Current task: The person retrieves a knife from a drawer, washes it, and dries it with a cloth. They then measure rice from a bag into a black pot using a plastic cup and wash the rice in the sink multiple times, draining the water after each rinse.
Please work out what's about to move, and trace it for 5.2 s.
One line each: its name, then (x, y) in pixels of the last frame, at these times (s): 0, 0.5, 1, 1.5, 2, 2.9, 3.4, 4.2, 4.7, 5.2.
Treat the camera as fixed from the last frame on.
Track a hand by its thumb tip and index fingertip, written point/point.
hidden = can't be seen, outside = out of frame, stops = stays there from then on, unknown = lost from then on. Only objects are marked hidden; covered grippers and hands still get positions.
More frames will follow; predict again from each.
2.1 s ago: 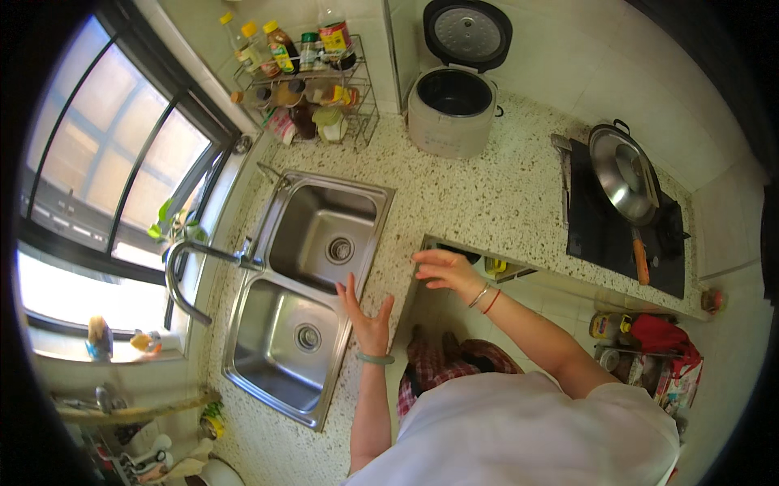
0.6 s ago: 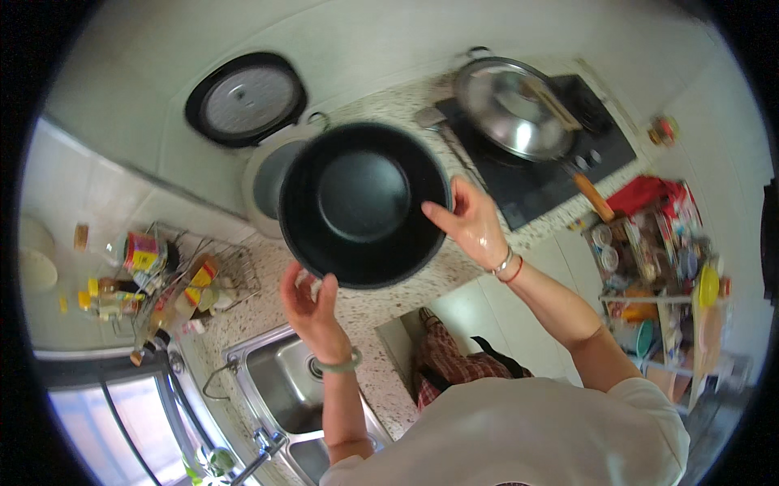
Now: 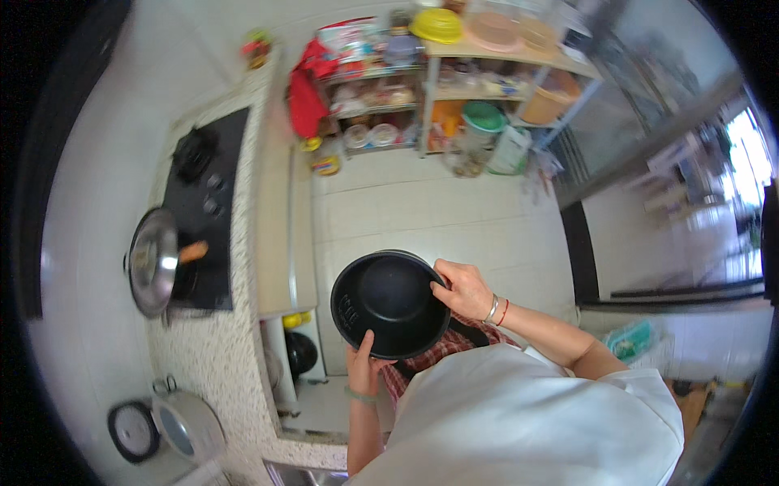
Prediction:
black rice cooker inner pot: (391, 304) (501, 225) (534, 187) (545, 174) (532, 177) (529, 173) (528, 174) (522, 172) (522, 174) (524, 167)
left hand: (372, 333)/(368, 323) (474, 259)/(472, 254) (514, 198)/(502, 187) (529, 182)/(517, 164) (523, 174)/(519, 160) (518, 171)/(519, 159) (517, 179)/(512, 167) (510, 182)/(503, 170) (510, 185)/(502, 173) (513, 176)/(505, 164)
right hand: (436, 285)/(448, 280) (540, 217)/(546, 224) (577, 179)/(570, 184) (535, 145)/(532, 149) (513, 153)/(512, 153) (509, 152)/(508, 155) (507, 158)/(507, 161) (505, 160)/(504, 164) (505, 156)/(503, 161) (514, 149)/(510, 153)

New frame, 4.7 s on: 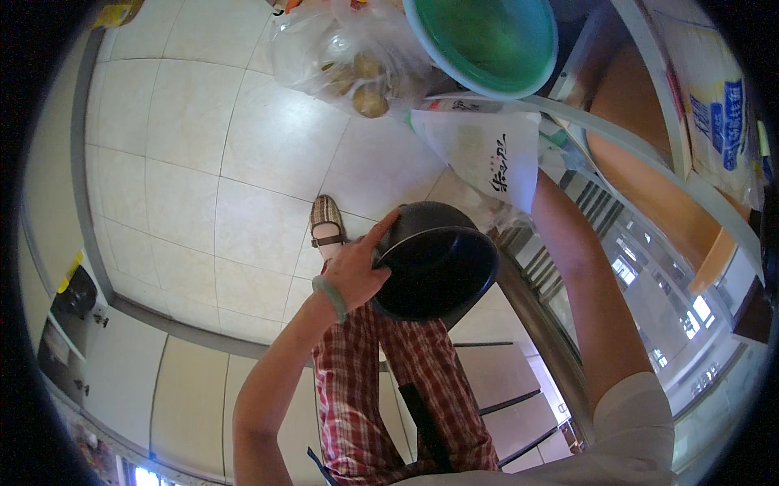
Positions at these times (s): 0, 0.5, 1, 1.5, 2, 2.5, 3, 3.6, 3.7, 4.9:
black rice cooker inner pot: (435, 260) (452, 264) (449, 278) (451, 269) (444, 249) (440, 220) (480, 193) (463, 257) (463, 263) hidden
clear plastic measuring cup: hidden hidden (515, 145) (518, 144) (526, 148) (558, 165) (487, 211) (510, 254) (511, 268) hidden
left hand: (378, 268)/(394, 210) (396, 270)/(414, 207) (386, 284)/(414, 221) (383, 278)/(407, 210) (371, 268)/(387, 193) (375, 246)/(373, 175) (420, 238)/(395, 172) (401, 306)/(358, 234) (398, 314)/(354, 244) outside
right hand: (467, 133)/(455, 136) (502, 138)/(485, 135) (506, 156)/(494, 143) (505, 158)/(497, 142) (517, 159)/(509, 146) (553, 184)/(554, 151) (495, 233)/(505, 187) (505, 285)/(498, 269) (510, 297)/(500, 286) unknown

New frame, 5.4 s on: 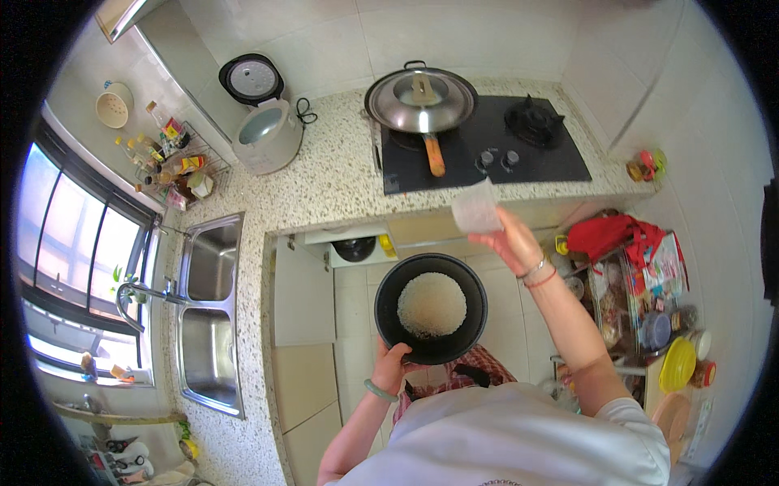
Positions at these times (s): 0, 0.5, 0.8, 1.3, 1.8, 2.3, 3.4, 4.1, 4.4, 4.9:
black rice cooker inner pot: (431, 309) (385, 243) (374, 216) (371, 197) (380, 203) (389, 211) (502, 343) (538, 450) (552, 457) (537, 459)
clear plastic measuring cup: (476, 209) (433, 79) (429, 87) (432, 83) (434, 78) (428, 91) (518, 346) (563, 469) (572, 477) (565, 461)
steel wok lid: (421, 98) (421, 98) (416, 102) (419, 70) (414, 96) (414, 102) (426, 103) stops
left hand: (407, 348)/(400, 323) (370, 280)/(362, 263) (355, 248)/(352, 234) (350, 227)/(347, 215) (357, 230)/(352, 217) (364, 237)/(360, 222) (467, 346)/(475, 320) (524, 443)/(540, 424) (544, 449)/(556, 429) (522, 458)/(534, 438)
right hand: (496, 204)/(473, 204) (441, 78)/(433, 85) (435, 85)/(423, 92) (450, 37)/(440, 42) (440, 76)/(431, 83) (436, 87)/(425, 95) (526, 358)/(533, 340) (562, 480)/(566, 468) outside/(570, 478) (562, 462)/(573, 461)

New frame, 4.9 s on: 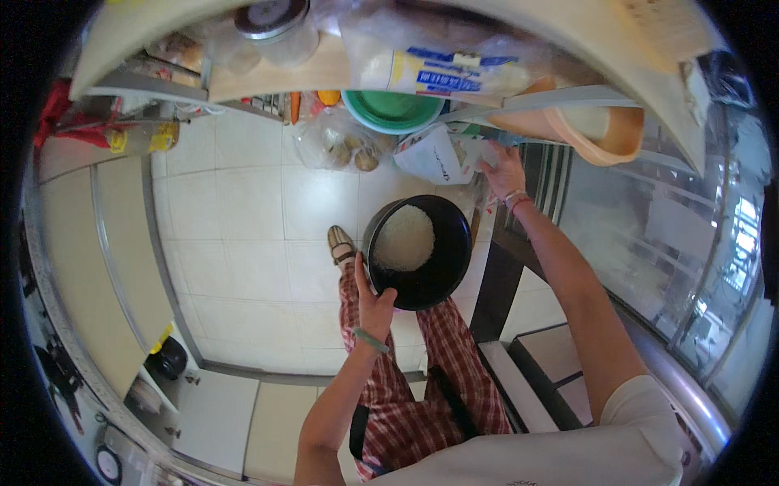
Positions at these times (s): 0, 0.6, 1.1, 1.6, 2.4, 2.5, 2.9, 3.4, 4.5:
black rice cooker inner pot: (417, 252) (414, 241) (410, 233) (408, 226) (410, 221) stops
left hand: (390, 292)/(361, 253) (399, 282)/(367, 254) (398, 273)/(366, 244) (400, 267)/(367, 241) (396, 263)/(366, 235) (397, 261)/(366, 232) (397, 267)/(367, 234) (396, 264)/(364, 229) (394, 260)/(364, 225)
right hand: (480, 163)/(490, 140) (453, 182)/(456, 158) (453, 141)/(441, 142) (450, 136)/(440, 137) (462, 142)/(451, 146) (463, 149)/(450, 153) (465, 150)/(451, 152) (466, 153)/(453, 149) (465, 159)/(458, 152)

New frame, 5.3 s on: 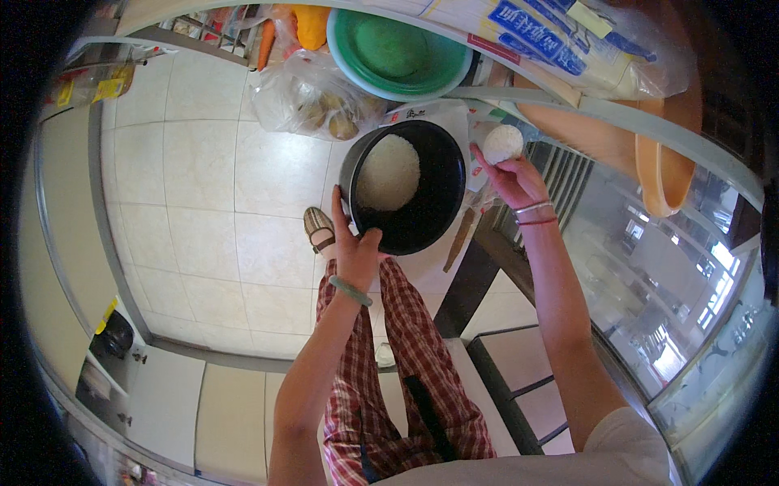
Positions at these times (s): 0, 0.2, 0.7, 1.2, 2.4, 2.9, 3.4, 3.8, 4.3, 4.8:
black rice cooker inner pot: (404, 187) (415, 181) (423, 179) (416, 181) (426, 202) (381, 192) (367, 210) (365, 201) (367, 211) (362, 206)
clear plastic measuring cup: (502, 145) (493, 156) (427, 180) (436, 180) hidden hidden hidden hidden hidden hidden
left hand: (373, 233)/(334, 186) (386, 226)/(347, 181) (393, 233)/(352, 184) (388, 238)/(351, 191) (368, 250)/(370, 241) (356, 255)/(333, 220) (340, 262)/(335, 245) (337, 253)/(326, 232) (340, 270)/(335, 253) (338, 270)/(316, 237)
right hand: (497, 165)/(496, 131) (494, 180)/(491, 141) (433, 203)/(446, 160) (446, 210)/(435, 183) (472, 164)/(469, 145) (449, 154)/(440, 149) (449, 127)/(428, 129) (445, 155)/(434, 153) (439, 149)/(429, 146) (434, 141)/(425, 137)

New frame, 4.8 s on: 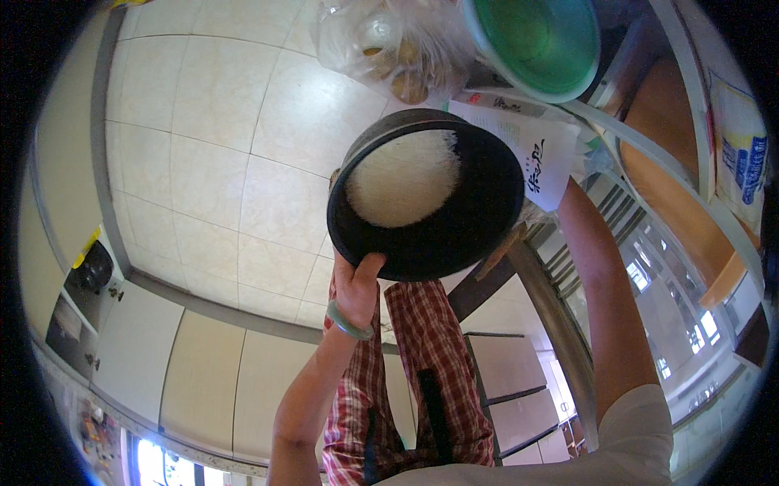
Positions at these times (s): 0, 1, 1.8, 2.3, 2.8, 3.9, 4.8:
black rice cooker inner pot: (426, 194) (393, 211) (409, 205) (455, 206) (491, 191) (505, 193) (505, 194)
clear plastic measuring cup: hidden hidden hidden (562, 162) (600, 189) (563, 204) (564, 209)
left hand: (378, 263)/(360, 218) (350, 267)/(347, 236) (364, 264)/(357, 231) (399, 258)/(381, 206) (437, 235)/(421, 184) (453, 239)/(435, 188) (456, 245)/(430, 184)
right hand: (513, 138)/(500, 129) (509, 128)/(498, 118) (527, 122)/(515, 111) (551, 177)/(548, 148) (607, 218)/(604, 185) (542, 235)/(595, 204) (553, 243)/(596, 206)

